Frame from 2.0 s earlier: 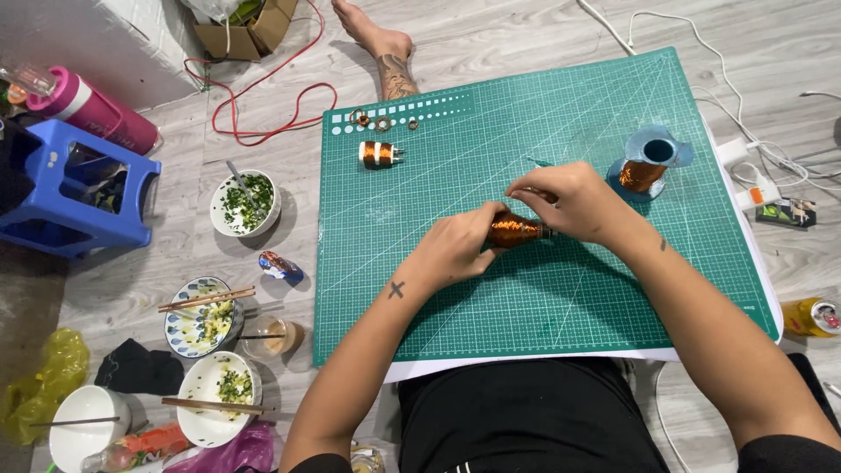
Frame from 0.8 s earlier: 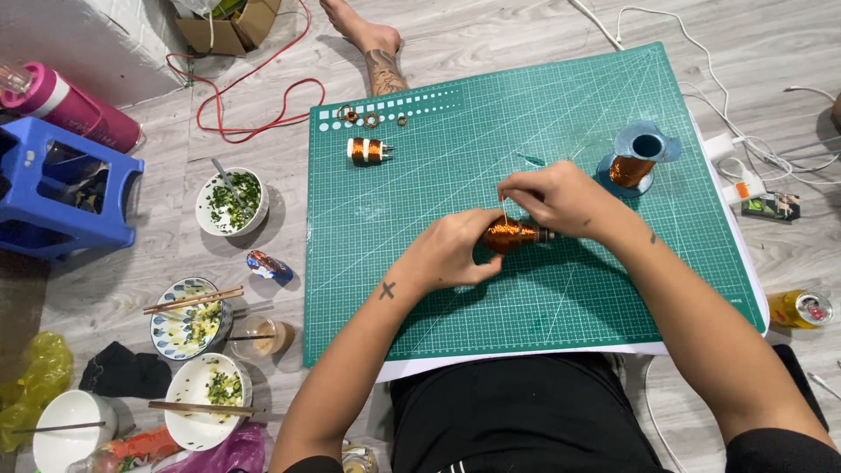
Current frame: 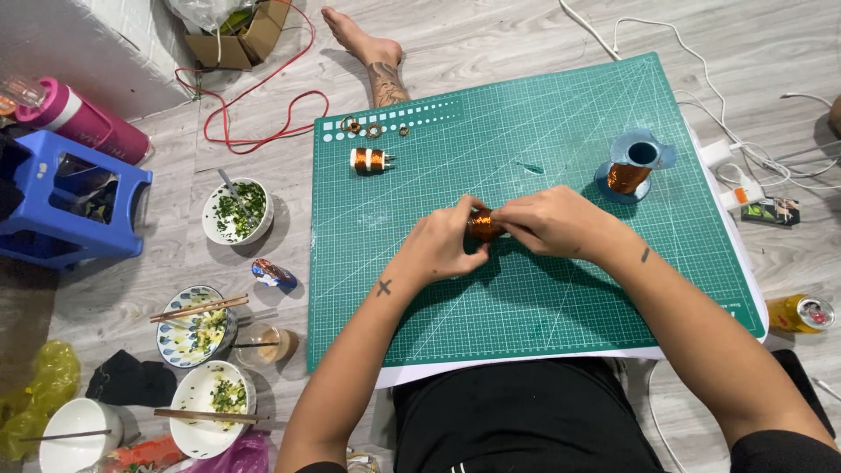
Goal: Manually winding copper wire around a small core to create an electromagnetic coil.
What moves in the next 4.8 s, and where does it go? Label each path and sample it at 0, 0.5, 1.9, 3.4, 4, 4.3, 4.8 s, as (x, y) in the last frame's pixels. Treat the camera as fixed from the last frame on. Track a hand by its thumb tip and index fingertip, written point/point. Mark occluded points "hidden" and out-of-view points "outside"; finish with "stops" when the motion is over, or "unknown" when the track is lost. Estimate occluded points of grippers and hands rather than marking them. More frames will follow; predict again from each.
tapered core wound with copper wire: (484, 225) (502, 245) (506, 250) (241, 141) (288, 175) (461, 187) (464, 186)
blue spool of copper wire: (631, 168) (609, 175) (581, 178) (597, 184) (645, 174) stops
left hand: (483, 246)/(480, 208) (493, 262)/(499, 219) (499, 268)/(513, 222) (262, 149)/(253, 145) (321, 182)/(292, 152) (474, 214)/(463, 169) (470, 209)/(462, 180)
right hand: (507, 217)/(504, 222) (510, 197)/(503, 210) (512, 207)/(514, 203) (546, 197)/(568, 133) (516, 181)/(525, 120) (489, 212)/(475, 156) (497, 213)/(494, 210)

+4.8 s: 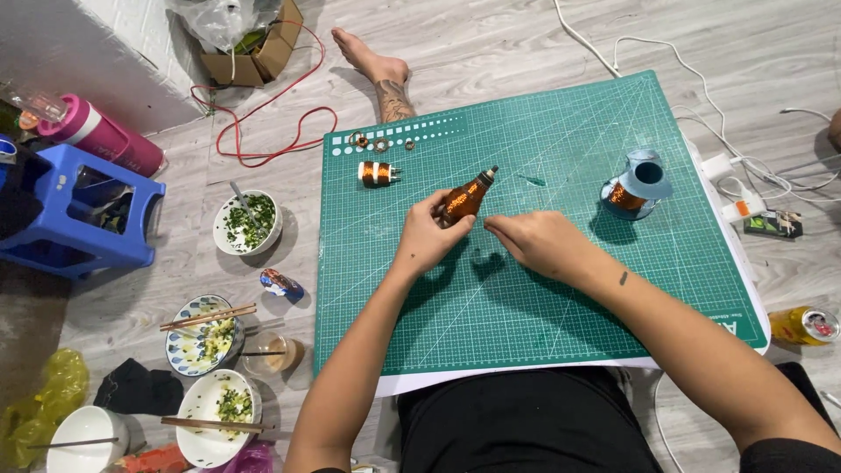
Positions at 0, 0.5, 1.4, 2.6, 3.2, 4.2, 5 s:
tapered core wound with copper wire: (465, 200) (483, 230) (453, 208) (484, 236) (470, 220) (219, 145) (464, 200)
blue spool of copper wire: (632, 188) (632, 188) (632, 188) (632, 188) (597, 202) (613, 196) (621, 198)
left hand: (471, 222)/(463, 194) (487, 246)/(472, 211) (476, 241)/(462, 206) (485, 259)/(477, 224) (482, 242)/(480, 199) (242, 158)/(218, 139) (483, 224)/(467, 184)
right hand: (496, 226)/(494, 223) (506, 224)/(492, 223) (500, 245)/(497, 242) (504, 231)/(499, 236) (503, 234)/(501, 229) (560, 206)/(580, 150) (483, 228)/(474, 183)

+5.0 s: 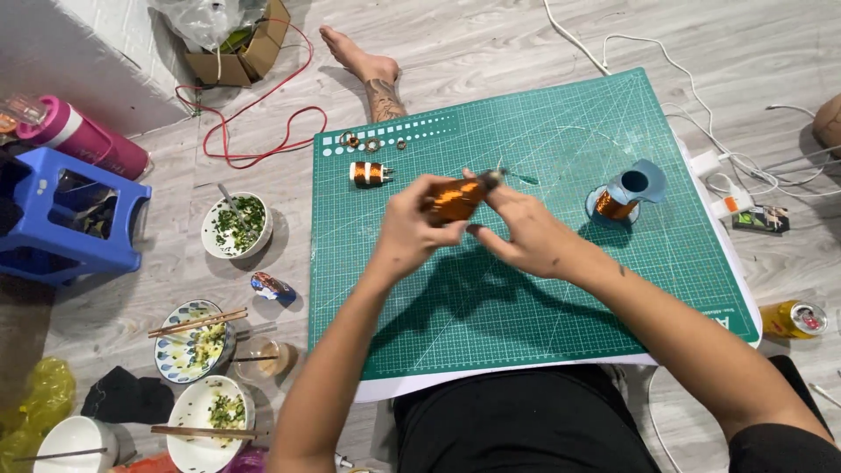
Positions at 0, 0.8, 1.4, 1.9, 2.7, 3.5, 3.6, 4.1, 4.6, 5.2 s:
tapered core wound with copper wire: (457, 198) (475, 227) (502, 244) (449, 202) (487, 228) (501, 243) (501, 244) (494, 232) (463, 207) (293, 175)
blue spool of copper wire: (620, 197) (620, 197) (620, 197) (620, 197) (620, 197) (620, 197) (620, 197) (620, 197) (574, 212) (569, 217)
left hand: (476, 222)/(460, 183) (477, 251)/(469, 212) (498, 268)/(499, 220) (454, 224)/(441, 185) (485, 250)/(482, 203) (490, 267)/(491, 220) (493, 266)/(491, 221) (489, 252)/(491, 208) (474, 232)/(464, 187) (304, 192)/(293, 168)
right hand: (476, 227)/(466, 181) (496, 222)/(485, 221) (505, 209)/(488, 209) (490, 244)/(479, 244) (504, 239)/(504, 240) (510, 209)/(498, 218) (512, 207)/(500, 214) (510, 215)/(503, 223) (593, 186)/(579, 165) (557, 214)/(554, 160)

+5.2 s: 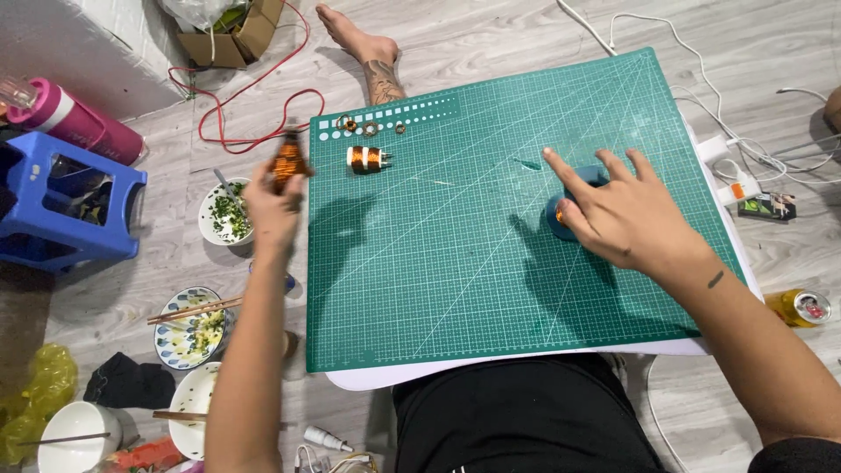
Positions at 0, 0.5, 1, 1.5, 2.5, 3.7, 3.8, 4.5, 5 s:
tapered core wound with copper wire: (288, 162) (7, 194) (160, 164) (469, 177) (463, 194) (505, 242) (492, 230) (486, 230) (497, 235)
blue spool of copper wire: (576, 206) (593, 205) (620, 166) stops
left hand: (300, 179)/(288, 154) (28, 210)/(26, 202) (200, 174)/(159, 144) (484, 197)/(468, 155) (465, 213)/(450, 175) (490, 263)/(490, 218) (487, 253)/(478, 207) (482, 253)/(474, 208) (488, 258)/(483, 214)
right hand: (561, 203)/(559, 147) (589, 200)/(595, 164) (606, 143)/(616, 91) (493, 202)/(495, 213) (495, 230)/(485, 235) (515, 177)/(502, 185) (513, 204)/(498, 208) (503, 201)/(485, 198) (506, 209)/(503, 219)

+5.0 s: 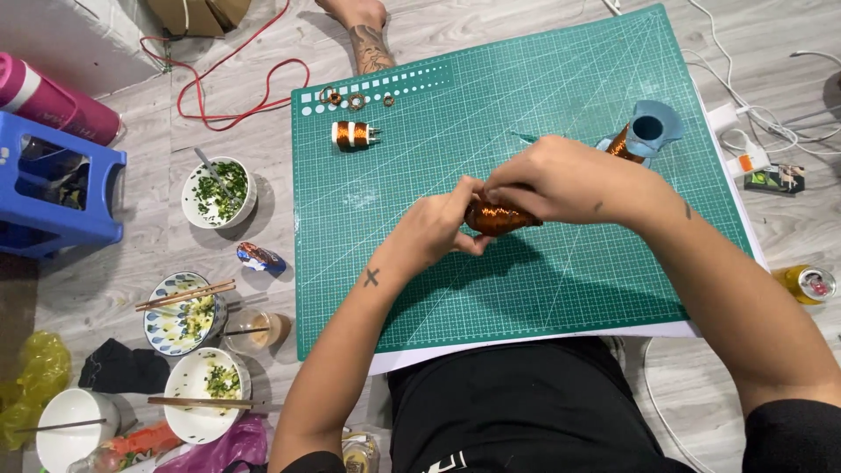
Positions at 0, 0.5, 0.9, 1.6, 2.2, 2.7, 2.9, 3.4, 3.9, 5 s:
tapered core wound with copper wire: (497, 215) (494, 218) (465, 175) (450, 167) (456, 169) (461, 162) (467, 161) (461, 167) (451, 170) (463, 181)
left hand: (488, 240)/(482, 193) (501, 247)/(498, 188) (471, 198)/(469, 159) (467, 173)/(468, 185) (476, 180)/(467, 183) (471, 170)/(472, 172) (475, 177)/(477, 174) (482, 178)/(484, 159) (477, 179)/(471, 163) (487, 197)/(482, 176)
right hand: (507, 189)/(503, 199) (509, 174)/(504, 193) (499, 172)/(485, 178) (503, 174)/(495, 173) (500, 180)/(498, 173) (492, 176)/(490, 171) (496, 176)/(494, 173) (493, 178)/(493, 175) (497, 182)/(498, 179) (498, 189)/(501, 186)

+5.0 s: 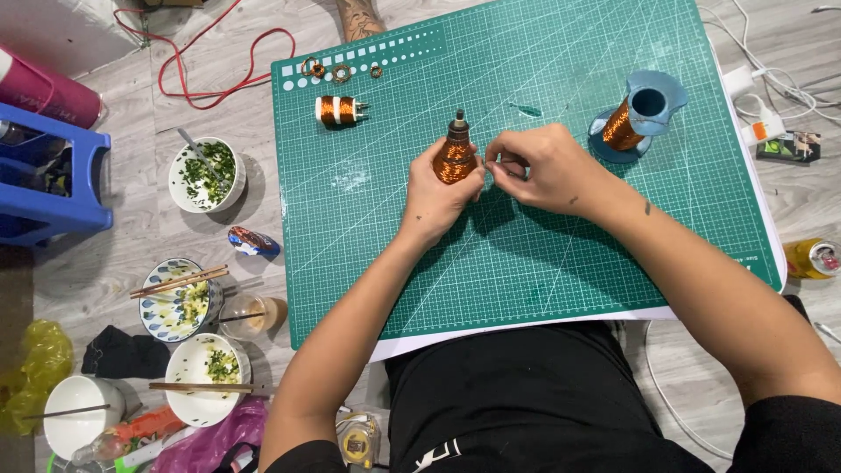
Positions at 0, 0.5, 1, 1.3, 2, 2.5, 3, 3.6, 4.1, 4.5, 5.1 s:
tapered core wound with copper wire: (455, 158) (434, 148) (444, 149) (447, 154) (444, 149) (451, 160) (436, 144) (441, 142) (452, 152) (484, 173) (508, 198)
blue spool of copper wire: (632, 121) (632, 121) (632, 121) (632, 121) (632, 121) (632, 121) (632, 121) (632, 121) (621, 143) (618, 138) (614, 127)
left hand: (482, 175)/(475, 151) (464, 162)/(455, 140) (473, 165)/(463, 137) (476, 167)/(466, 140) (473, 165)/(463, 140) (479, 174)/(469, 147) (462, 162)/(453, 138) (466, 172)/(462, 145) (461, 179)/(445, 142) (472, 196)/(473, 153) (488, 209)/(500, 163)
right hand: (493, 165)/(496, 162) (497, 166)/(492, 163) (483, 167)/(482, 152) (487, 167)/(480, 142) (494, 169)/(479, 141) (494, 168)/(476, 141) (489, 173)/(472, 147) (493, 166)/(476, 162) (492, 176)/(485, 179) (496, 158)/(501, 167) (512, 152)/(515, 151)

